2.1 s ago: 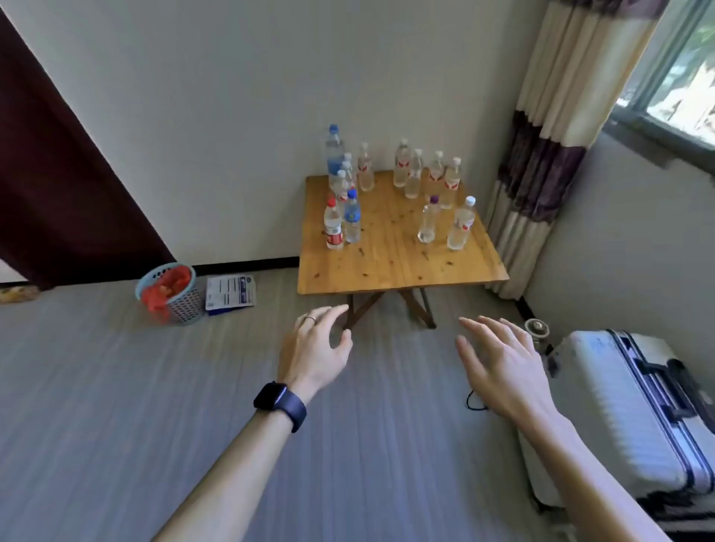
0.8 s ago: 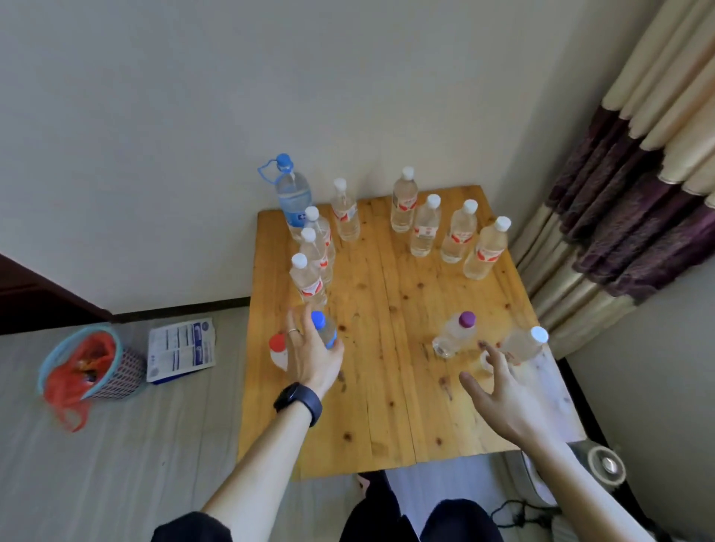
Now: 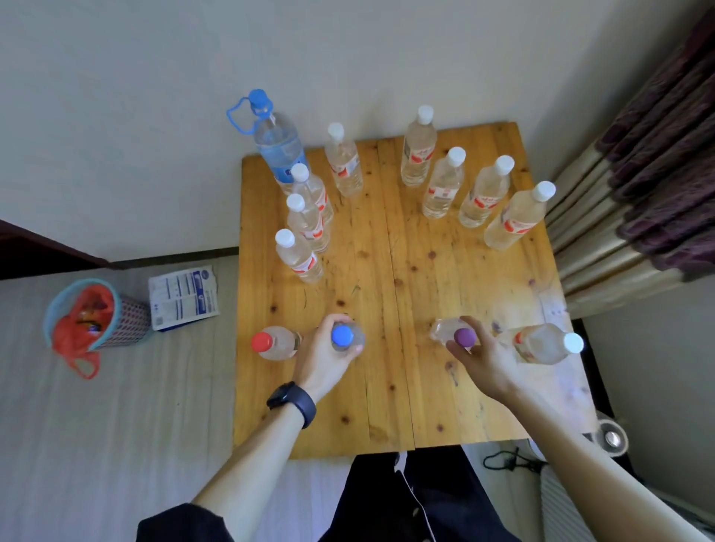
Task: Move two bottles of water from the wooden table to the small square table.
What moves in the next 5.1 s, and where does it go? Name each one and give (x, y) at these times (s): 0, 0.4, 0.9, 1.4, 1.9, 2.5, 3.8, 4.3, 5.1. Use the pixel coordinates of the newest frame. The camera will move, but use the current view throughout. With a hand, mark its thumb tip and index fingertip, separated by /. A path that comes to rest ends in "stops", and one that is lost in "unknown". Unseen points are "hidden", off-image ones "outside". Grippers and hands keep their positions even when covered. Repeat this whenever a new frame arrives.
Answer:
small blue-capped water bottle: (347, 336) (377, 354) (378, 359) (478, 448) outside outside hidden hidden hidden
purple-capped water bottle: (452, 333) (440, 347) (448, 366) (546, 541) outside outside hidden hidden hidden
left hand: (361, 347)/(350, 326) (393, 368)/(384, 334) (396, 376)/(383, 347) (505, 515)/(513, 467) outside unknown
right hand: (449, 343)/(461, 321) (430, 358)/(454, 322) (429, 376)/(455, 358) outside/(570, 539) outside unknown

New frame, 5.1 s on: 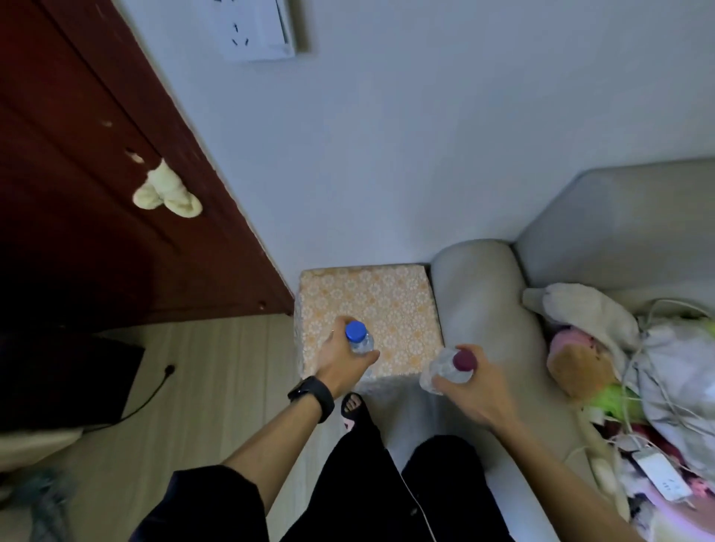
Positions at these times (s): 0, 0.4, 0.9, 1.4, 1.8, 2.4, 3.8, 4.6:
small blue-capped water bottle: (360, 340) (377, 296) (388, 290) (388, 287) (399, 251) (399, 248) hidden hidden
purple-capped water bottle: (449, 370) (442, 315) (421, 292) (422, 289) (424, 252) (420, 246) hidden hidden
left hand: (378, 351)/(359, 328) (392, 299)/(375, 281) (400, 295)/(390, 278) (401, 290)/(382, 279) (409, 254)/(395, 245) (405, 257)/(391, 245) unknown
right hand: (432, 379)/(451, 353) (431, 326)/(442, 308) (413, 302)/(419, 283) (410, 290)/(423, 283) (412, 252)/(424, 249) (412, 245)/(416, 246) outside unknown

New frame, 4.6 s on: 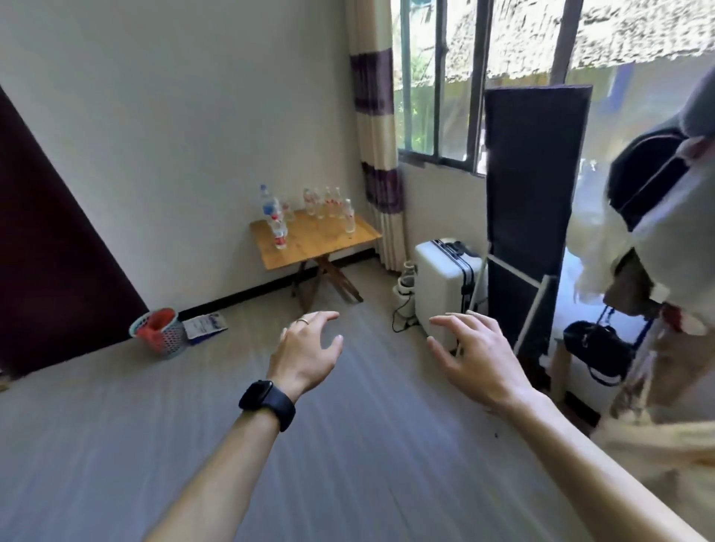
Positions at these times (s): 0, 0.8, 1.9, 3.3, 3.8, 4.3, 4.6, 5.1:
red-capped water bottle: (279, 234) (279, 234) (279, 234) (279, 234) (279, 229) (277, 229) (288, 225) (333, 208)
white-capped water bottle with red label: (349, 217) (349, 217) (349, 217) (330, 216) (301, 224) (303, 222) (317, 215) (350, 207)
left hand: (339, 337)/(336, 315) (295, 236)/(291, 228) (328, 203)/(326, 202) (309, 240)/(306, 239) (284, 220)/(272, 225) (283, 222)/(276, 222) (292, 217)/(287, 216) (334, 203)/(334, 200)
right hand: (429, 340)/(431, 321) (346, 224)/(348, 217) (350, 195)/(351, 194) (324, 214)/(329, 211) (297, 222)/(297, 219) (297, 219)/(302, 216) (309, 210)/(316, 211) (342, 201)/(351, 199)

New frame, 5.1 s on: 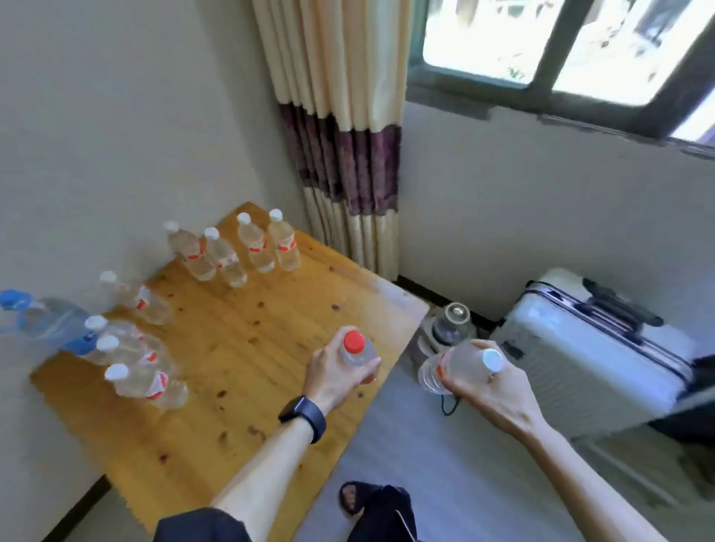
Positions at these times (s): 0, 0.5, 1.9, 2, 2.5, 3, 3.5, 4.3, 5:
red-capped water bottle: (359, 352) outside hidden hidden hidden hidden hidden hidden hidden
white-capped water bottle with red label: (459, 368) outside hidden hidden hidden hidden hidden hidden hidden
left hand: (381, 361)/(361, 335) outside unknown
right hand: (443, 374)/(464, 351) outside unknown

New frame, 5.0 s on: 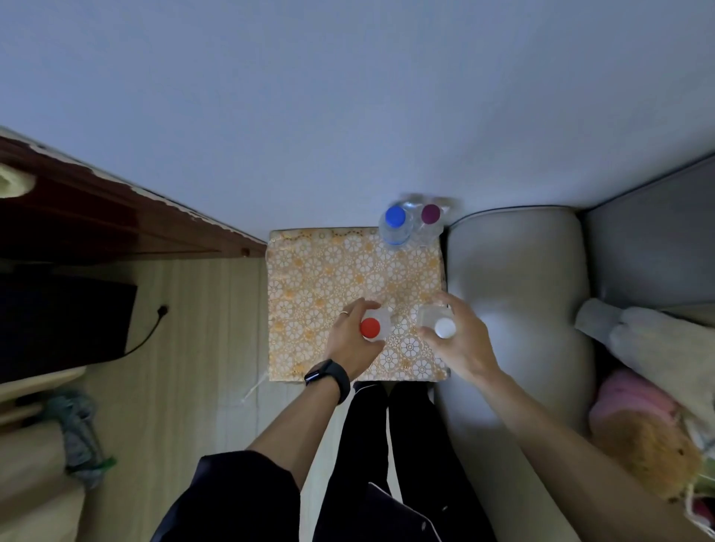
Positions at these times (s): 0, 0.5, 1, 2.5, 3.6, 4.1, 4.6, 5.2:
red-capped water bottle: (374, 325) (380, 318) (394, 255) (395, 253) (391, 260) (391, 260) (391, 260) hidden
white-capped water bottle with red label: (437, 322) (441, 319) (433, 260) (433, 257) (429, 258) (429, 258) (429, 258) hidden
left hand: (383, 342)/(378, 308) (397, 323)/(369, 297) (411, 263)/(390, 242) (411, 263)/(393, 241) (401, 288)/(373, 245) (313, 287)/(305, 237) outside unknown
right hand: (418, 330)/(435, 299) (422, 324)/(445, 306) (411, 266)/(434, 247) (415, 264)/(429, 250) (417, 279)/(443, 253) (393, 296)/(388, 271) outside unknown

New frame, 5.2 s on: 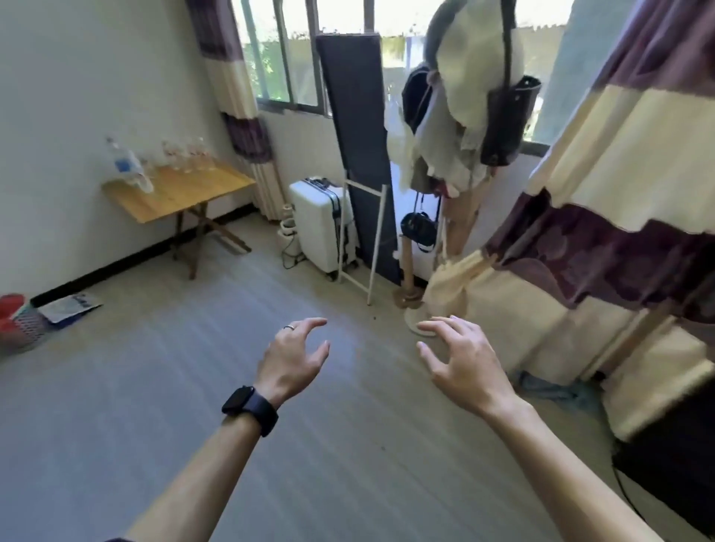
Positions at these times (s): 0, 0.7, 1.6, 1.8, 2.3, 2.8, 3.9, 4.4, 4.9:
white-capped water bottle with red label: (142, 178) (142, 178) (142, 178) (142, 178) (142, 178) (142, 178) (150, 177) (161, 183) (165, 187)
white-capped water bottle with red label: hidden hidden (144, 158) (144, 158) (144, 158) (144, 158) (146, 155) (170, 160) (173, 163)
left hand: (327, 341)/(325, 320) (202, 213)/(197, 202) (163, 153)/(159, 149) (166, 148)/(163, 144) (151, 136)/(147, 135) (138, 138)/(135, 137) (143, 156)/(140, 157) (153, 161)/(153, 162) (161, 167)/(156, 165)
right hand: (419, 346)/(420, 327) (262, 193)/(261, 185) (210, 147)/(208, 142) (207, 141)/(206, 138) (189, 124)/(187, 123) (168, 126)/(166, 125) (149, 157)/(146, 156) (168, 161)/(173, 161) (172, 164)/(177, 164)

